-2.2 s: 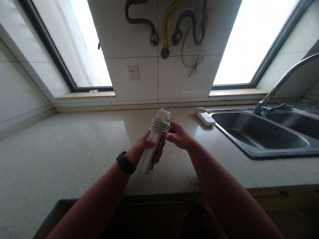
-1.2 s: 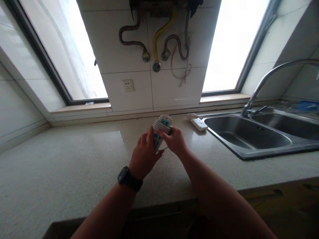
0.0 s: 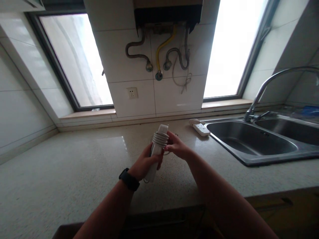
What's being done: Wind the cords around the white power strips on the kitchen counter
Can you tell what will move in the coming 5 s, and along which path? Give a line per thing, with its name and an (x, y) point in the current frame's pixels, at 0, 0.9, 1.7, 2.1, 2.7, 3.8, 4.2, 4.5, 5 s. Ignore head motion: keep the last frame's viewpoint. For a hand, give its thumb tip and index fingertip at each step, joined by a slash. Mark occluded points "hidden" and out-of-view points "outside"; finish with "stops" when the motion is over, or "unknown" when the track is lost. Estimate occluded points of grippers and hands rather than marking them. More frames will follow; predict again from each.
white power strip with blue sockets and cord: (157, 152) (161, 146) (154, 141) (155, 152) (155, 157) (156, 147) (160, 151) (159, 145) (157, 148)
left hand: (163, 156)/(163, 148) (160, 150)/(161, 143) (156, 153)/(151, 133) (161, 161)/(158, 138) (157, 161)/(166, 151) (162, 157)/(156, 136) (162, 158)/(161, 143) (162, 150)/(158, 146) (158, 145)/(159, 144)
right hand: (164, 150)/(161, 137) (164, 143)/(164, 142) (153, 149)/(155, 146) (161, 151)/(157, 147) (162, 152)/(162, 152) (161, 143)/(161, 135) (160, 147)/(159, 142) (155, 144)/(159, 138) (161, 146)/(158, 143)

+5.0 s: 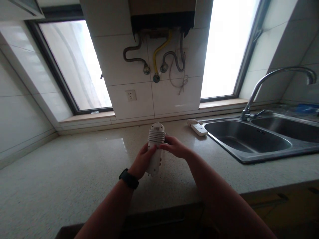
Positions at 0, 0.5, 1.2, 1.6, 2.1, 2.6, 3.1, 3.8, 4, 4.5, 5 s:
white power strip with blue sockets and cord: (156, 148) (158, 154) (159, 157) (158, 152) (155, 138) (154, 139) (154, 145) (157, 147) (158, 138) (150, 137) (149, 139)
left hand: (156, 145)/(158, 144) (155, 148)/(160, 151) (155, 152)/(160, 152) (153, 145)/(160, 150) (155, 147)/(151, 134) (157, 147)/(151, 135) (155, 146)/(158, 143) (156, 147)/(156, 138) (162, 156)/(152, 133) (152, 146)/(144, 131) (152, 147)/(145, 133)
right hand: (159, 146)/(156, 144) (167, 155)/(154, 146) (170, 162)/(154, 150) (162, 154)/(157, 148) (152, 145)/(153, 142) (157, 144)/(160, 147) (160, 144)/(160, 147) (158, 144)/(158, 147) (157, 141)/(158, 143) (148, 145)/(150, 148) (150, 146)/(151, 150)

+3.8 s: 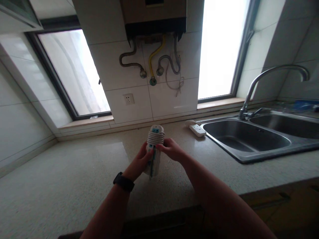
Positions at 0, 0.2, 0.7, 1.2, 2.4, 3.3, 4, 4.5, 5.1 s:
white power strip with blue sockets and cord: (154, 150) (156, 141) (148, 140) (147, 142) (137, 143) (132, 140) (128, 144) (132, 148) (155, 175)
left hand: (153, 150)/(153, 141) (160, 158)/(149, 136) (150, 149)/(141, 134) (150, 150)/(143, 136) (140, 142)/(133, 134) (135, 141)/(133, 144) (132, 140)/(130, 141) (121, 141)/(140, 145) (142, 164)/(164, 174)
right hand: (155, 147)/(156, 150) (154, 144)/(156, 146) (146, 148)/(148, 151) (148, 149)/(150, 153) (154, 147)/(156, 153) (148, 166)/(155, 171) (160, 160)/(163, 167) (172, 156)/(175, 162) (164, 156)/(166, 158)

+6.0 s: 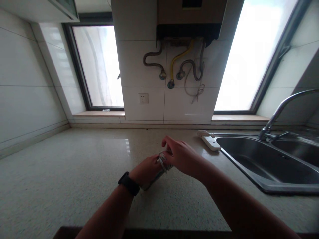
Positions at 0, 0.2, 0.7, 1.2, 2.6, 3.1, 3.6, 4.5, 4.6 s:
white power strip with blue sockets and cord: (159, 169) (158, 166) (159, 165) (159, 164) (158, 161) (157, 161) (158, 164) (162, 160) (162, 160)
right hand: (166, 154)/(163, 147) (171, 157)/(166, 151) (167, 155)/(162, 151) (162, 147)/(156, 148) (165, 162)/(161, 159) (169, 162)/(165, 155) (167, 158)/(164, 154) (173, 158)/(168, 151) (173, 158)/(167, 150)

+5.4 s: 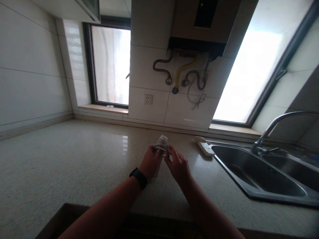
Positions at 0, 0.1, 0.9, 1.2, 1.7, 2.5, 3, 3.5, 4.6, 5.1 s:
white power strip with blue sockets and cord: (159, 154) (159, 154) (158, 155) (160, 159) (161, 158) (163, 160) (164, 159) (163, 158) (163, 154) (162, 153)
left hand: (162, 149)/(159, 148) (162, 149)/(159, 148) (160, 148)/(158, 145) (162, 151)/(161, 145) (165, 155)/(157, 143) (167, 157)/(164, 147) (168, 160)/(164, 145) (166, 159)/(162, 144) (163, 160)/(160, 140) (164, 160)/(159, 139)
right hand: (168, 154)/(166, 150) (169, 155)/(166, 151) (168, 156)/(164, 151) (172, 155)/(166, 152) (169, 158)/(170, 152) (173, 153)/(170, 154) (175, 152)/(172, 158) (174, 154)/(172, 158) (173, 154)/(173, 153) (167, 160)/(170, 156)

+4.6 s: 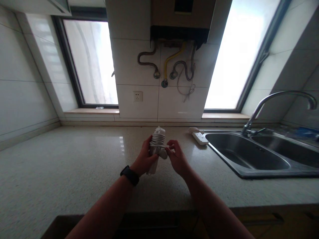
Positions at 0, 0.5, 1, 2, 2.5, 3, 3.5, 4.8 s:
right hand: (166, 148)/(166, 147) (161, 155)/(164, 151) (162, 157)/(164, 152) (163, 158)/(159, 153) (163, 154)/(166, 158) (169, 150)/(172, 155) (168, 154)/(169, 159) (164, 155)/(167, 153)

